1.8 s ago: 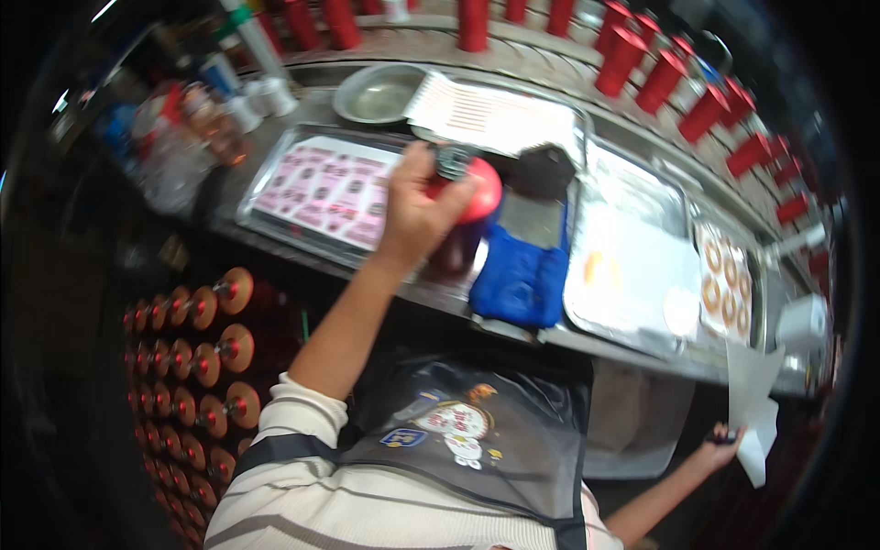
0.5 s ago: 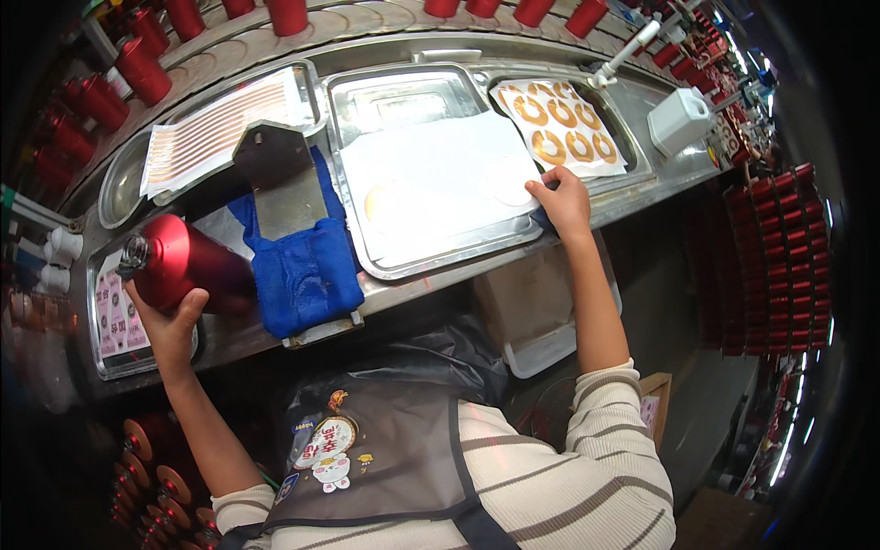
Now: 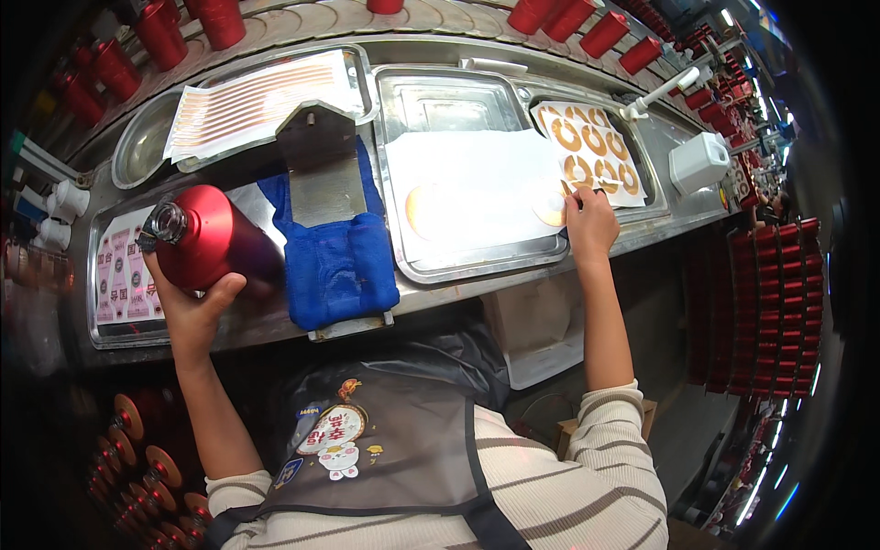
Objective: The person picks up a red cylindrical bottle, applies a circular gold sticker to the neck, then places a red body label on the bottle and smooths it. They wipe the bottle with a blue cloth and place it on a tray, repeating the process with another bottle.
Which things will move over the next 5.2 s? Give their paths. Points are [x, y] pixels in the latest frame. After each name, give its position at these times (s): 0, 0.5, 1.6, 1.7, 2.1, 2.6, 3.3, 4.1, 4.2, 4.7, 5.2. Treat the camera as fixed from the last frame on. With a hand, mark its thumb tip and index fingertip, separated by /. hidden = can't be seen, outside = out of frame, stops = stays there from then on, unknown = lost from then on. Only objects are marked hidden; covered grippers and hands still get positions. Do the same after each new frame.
red cylindrical bottle: [217, 245] [217, 245] [230, 232] [231, 229] [228, 239] [183, 260] [207, 249] stops
gold ring sticker: [553, 203] [528, 130] [429, 143] [424, 147] [348, 178] [313, 257] [255, 211] [253, 212] [255, 210] [251, 213] [246, 215]
dark blue squeegee: [567, 231] [559, 172] [481, 194] [474, 197] [411, 252] [396, 343] [308, 205] [282, 251] [285, 250] [300, 274] [301, 274]
left hand: [237, 277]/[172, 220] [244, 282]/[174, 222] [265, 275]/[203, 212] [266, 275]/[204, 213] [260, 280]/[174, 232] [222, 306]/[233, 261] [201, 259]/[159, 233] [205, 250]/[183, 206] [205, 249]/[184, 206] [207, 254]/[182, 203] [204, 252]/[185, 213]
right hand: [570, 197]/[577, 200] [545, 116]/[550, 117] [444, 121]/[440, 119] [436, 124]/[430, 123] [354, 172]/[343, 158] [319, 265]/[309, 217] [248, 173]/[247, 116] [236, 231]/[245, 135] [239, 228]/[245, 136] [240, 223]/[243, 142] [246, 216]/[236, 143]

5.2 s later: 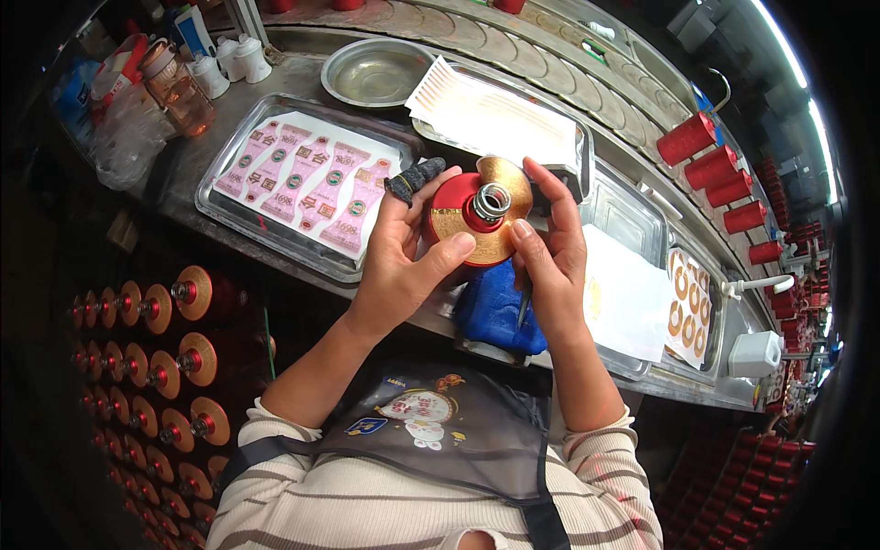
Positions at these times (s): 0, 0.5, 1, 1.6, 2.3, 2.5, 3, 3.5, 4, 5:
red cylindrical bottle: [470, 228] [468, 228] [468, 229] [471, 232] [462, 226] [462, 222] [468, 233] [453, 242] [455, 233] [457, 242]
gold ring sticker: [484, 219] [483, 219] [483, 219] [487, 219] [466, 207] [465, 203] [469, 216] [453, 224] [461, 218] [455, 225]
left hand: [467, 234]/[446, 182] [469, 234]/[441, 201] [467, 234]/[441, 200] [449, 269]/[442, 203] [489, 276]/[480, 244] [487, 276]/[480, 250] [480, 276]/[467, 177] [460, 283]/[438, 184] [468, 280]/[452, 176] [445, 284]/[476, 174]
right hand: [509, 230]/[526, 166] [504, 228]/[523, 166] [498, 234]/[524, 168] [490, 237]/[522, 168] [497, 212]/[512, 155] [493, 207]/[508, 149] [495, 205]/[512, 145] [488, 224]/[512, 158] [490, 235]/[533, 169] [497, 218]/[525, 157]

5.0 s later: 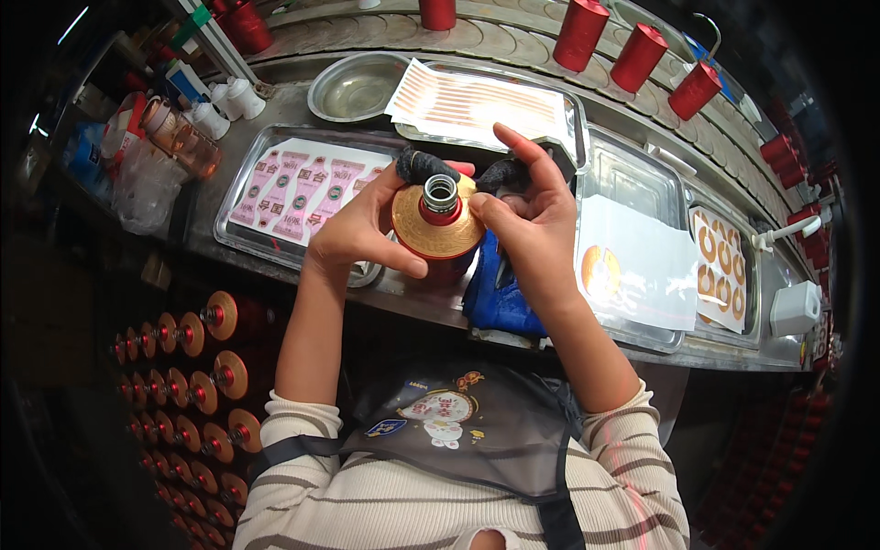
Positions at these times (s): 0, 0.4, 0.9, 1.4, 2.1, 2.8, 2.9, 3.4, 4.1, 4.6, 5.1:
red cylindrical bottle: [439, 231] [437, 230] [435, 227] [435, 227] [436, 227] [437, 225] [437, 228] [436, 229] [452, 216] [456, 207] [460, 202]
gold ring sticker: [437, 216] [437, 219] [435, 220] [434, 219] [435, 218] [436, 218] [438, 219] [437, 220] [462, 201] [465, 190] [467, 185]
dark blue squeegee: hidden [505, 231] [498, 212] [497, 214] [496, 215] [517, 184] [522, 217] [518, 218] [511, 221] [473, 237] [478, 255]
left hand: [431, 273]/[451, 163] [439, 238]/[434, 174] [436, 242]/[432, 177] [440, 240]/[432, 176] [436, 238]/[431, 174] [443, 238]/[434, 176] [444, 240]/[436, 179] [448, 249]/[438, 178] [484, 252]/[437, 172] [493, 236]/[436, 169] [503, 234]/[430, 166]
right hand: [478, 202]/[498, 138] [465, 229]/[475, 193] [461, 222]/[468, 188] [460, 224]/[465, 187] [464, 223]/[466, 189] [505, 185]/[515, 162] [502, 208]/[512, 184] [507, 199]/[517, 174] [504, 245]/[499, 226] [490, 250]/[458, 235] [484, 250]/[470, 230]

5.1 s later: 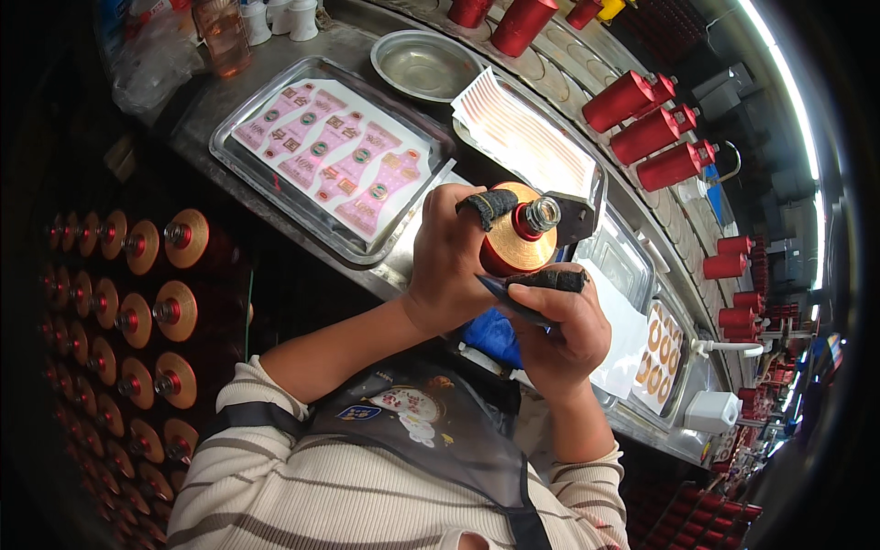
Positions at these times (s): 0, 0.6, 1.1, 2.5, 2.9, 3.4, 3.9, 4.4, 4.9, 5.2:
gold ring sticker: [520, 225] [520, 232] [517, 234] [520, 234] [504, 234] [501, 240] [503, 232] [512, 228] [509, 246] [512, 245]
dark blue squeegee: [517, 298] [542, 281] [544, 286] [530, 295] [541, 296] [588, 231] [569, 269] [556, 277] [544, 158] [578, 215]
left hand: [527, 278]/[499, 194] [505, 300]/[485, 199] [512, 302]/[474, 191] [517, 282]/[497, 214] [512, 285]/[494, 214] [491, 296]/[496, 210] [498, 285]/[509, 240] [511, 286]/[504, 197] [489, 304]/[497, 198] [497, 305]/[509, 202]
right hand: [517, 293]/[526, 279] [523, 283]/[540, 267] [522, 286]/[539, 271] [508, 304]/[520, 296] [524, 290]/[542, 277] [572, 222]/[583, 219] [561, 256]/[571, 247] [551, 262]/[563, 253] [520, 168]/[529, 157] [563, 203]/[571, 195]

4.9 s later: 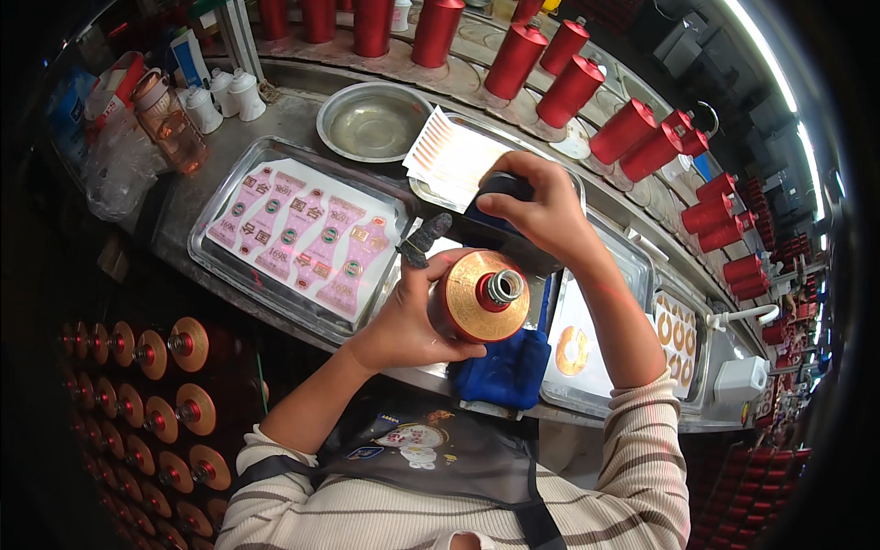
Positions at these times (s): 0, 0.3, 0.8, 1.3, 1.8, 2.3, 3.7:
red cylindrical bottle: [474, 298] [478, 298] [478, 285] [512, 282] [520, 325] [517, 322] [511, 310]
gold ring sticker: [487, 294] [489, 292] [485, 270] [536, 213] [543, 257] [540, 254] hidden
dark blue squeegee: [500, 197] [549, 246] [508, 356] [570, 379] [541, 390] [545, 396] hidden
left hand: [479, 355]/[464, 249] [487, 354]/[476, 251] [502, 318]/[462, 253] [559, 297]/[503, 215] [562, 300]/[508, 264] [412, 233]/[402, 213] [348, 151]/[323, 132]
right hand: [477, 214]/[486, 199] [530, 238]/[538, 226] [509, 353]/[509, 344] [570, 358]/[573, 345] [522, 376]/[540, 329] [537, 372]/[543, 334] [510, 347]/[508, 323]

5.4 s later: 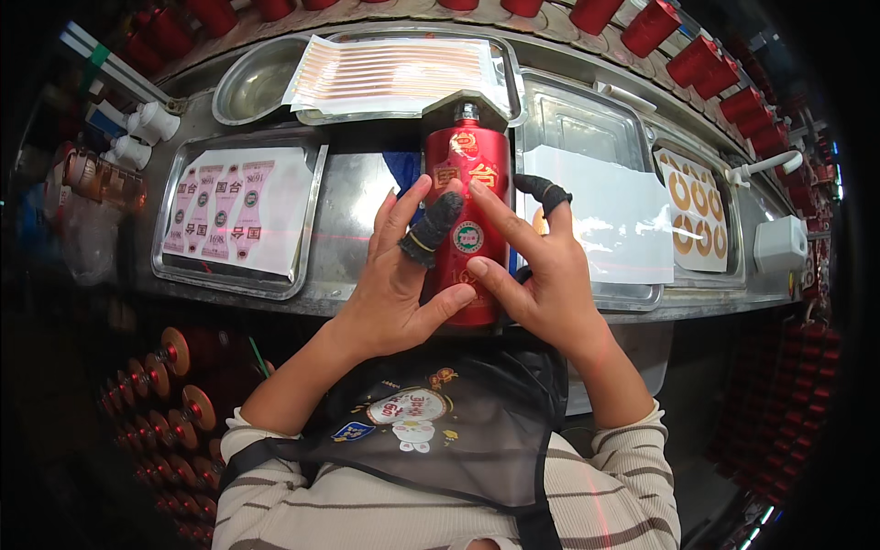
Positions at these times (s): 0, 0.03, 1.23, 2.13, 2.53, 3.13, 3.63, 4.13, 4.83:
left hand: [468, 286]/[448, 191] [469, 290]/[452, 195] [470, 310]/[456, 210] [479, 325]/[436, 197] [481, 300]/[477, 211] unknown
right hand: [477, 269]/[479, 196] [475, 268]/[478, 193] [476, 280]/[485, 197] [479, 259]/[492, 172] [482, 267]/[486, 189] [475, 261]/[480, 176] [477, 252]/[485, 168] [476, 251]/[487, 167] [485, 292]/[494, 204]

